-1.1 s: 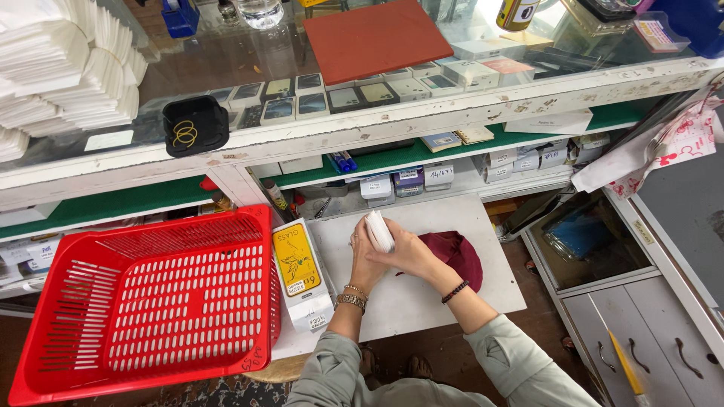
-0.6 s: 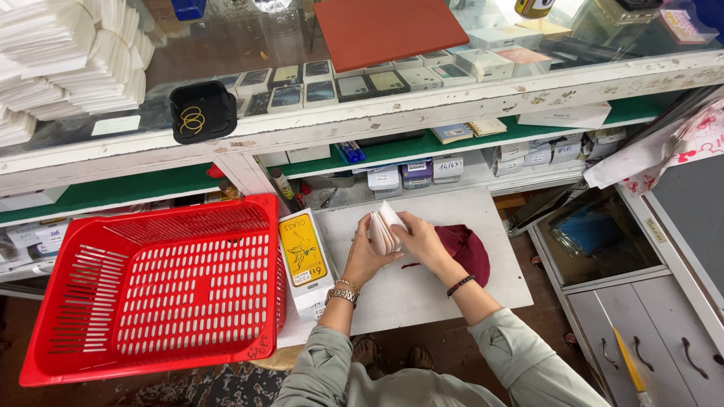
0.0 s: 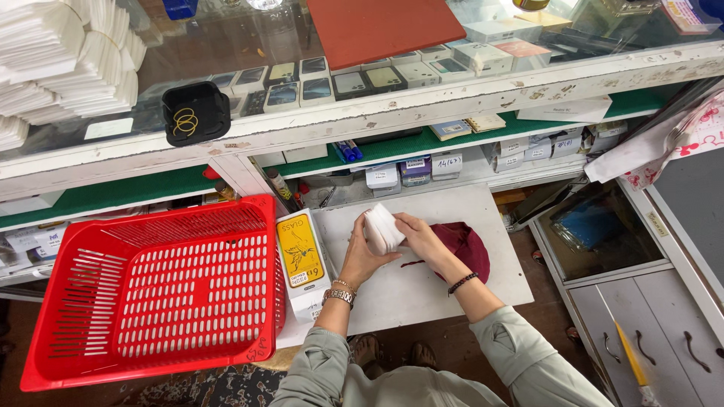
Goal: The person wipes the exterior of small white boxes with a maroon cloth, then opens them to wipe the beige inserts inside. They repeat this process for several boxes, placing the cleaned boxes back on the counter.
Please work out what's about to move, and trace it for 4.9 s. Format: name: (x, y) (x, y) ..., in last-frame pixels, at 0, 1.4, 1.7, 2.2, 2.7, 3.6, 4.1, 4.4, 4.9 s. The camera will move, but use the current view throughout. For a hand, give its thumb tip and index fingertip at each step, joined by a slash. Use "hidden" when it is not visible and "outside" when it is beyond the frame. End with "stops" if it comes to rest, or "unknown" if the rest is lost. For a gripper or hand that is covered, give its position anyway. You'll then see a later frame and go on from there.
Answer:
stack of white sleeves with beige inserts: (384, 228) (378, 215) (370, 219) (361, 216) (357, 213) (374, 206) (377, 207) (376, 212) (381, 214)
left hand: (399, 256)/(366, 210) (365, 226)/(369, 218) (352, 219)/(366, 217) (346, 213)/(357, 211) (343, 206)/(358, 204) (361, 206)/(361, 192) (349, 204)/(359, 198) (350, 207)/(359, 201) (361, 212)/(364, 205)
right hand: (397, 223)/(387, 220) (412, 209)/(411, 205) (417, 206)/(417, 199) (431, 194)/(431, 186) (420, 187)/(417, 179) (396, 208)/(388, 203) (406, 218)/(398, 206) (408, 229)/(400, 212) (405, 221)/(397, 213)

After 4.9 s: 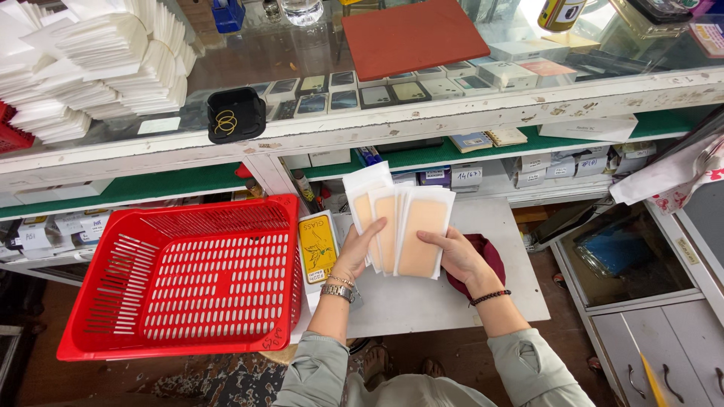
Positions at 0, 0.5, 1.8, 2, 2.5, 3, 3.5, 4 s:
stack of white sleeves with beige inserts: (399, 224) (405, 221) (451, 214) (449, 218) (424, 229) (413, 255) (407, 217) (400, 244)
left hand: (381, 221)/(383, 214) (385, 219)/(389, 213) (373, 210)/(383, 210) (378, 222)/(375, 209) (372, 209)/(390, 212) (412, 264)/(406, 228) (403, 244)/(387, 211) (392, 251)/(384, 217)
right hand: (423, 232)/(416, 224) (426, 232)/(419, 223) (460, 218)/(452, 208) (457, 219)/(449, 212) (441, 235)/(436, 217) (409, 235)/(395, 232) (408, 236)/(410, 220) (405, 250)/(420, 215)

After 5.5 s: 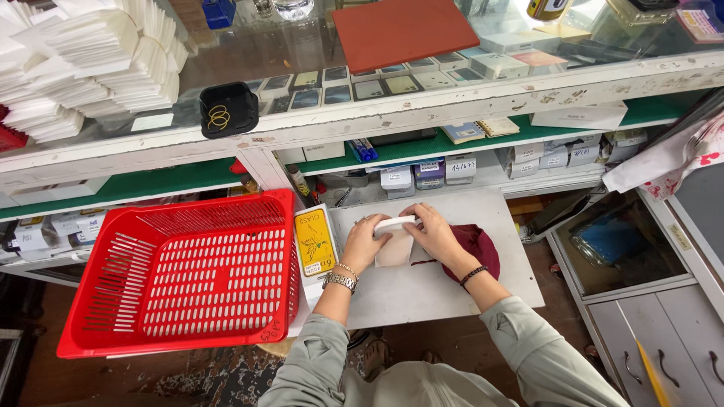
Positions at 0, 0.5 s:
stack of white sleeves with beige inserts: (395, 237) (393, 221)
left hand: (392, 235)/(389, 218) (372, 199)/(378, 194)
right hand: (405, 228)/(404, 217) (397, 198)/(397, 189)

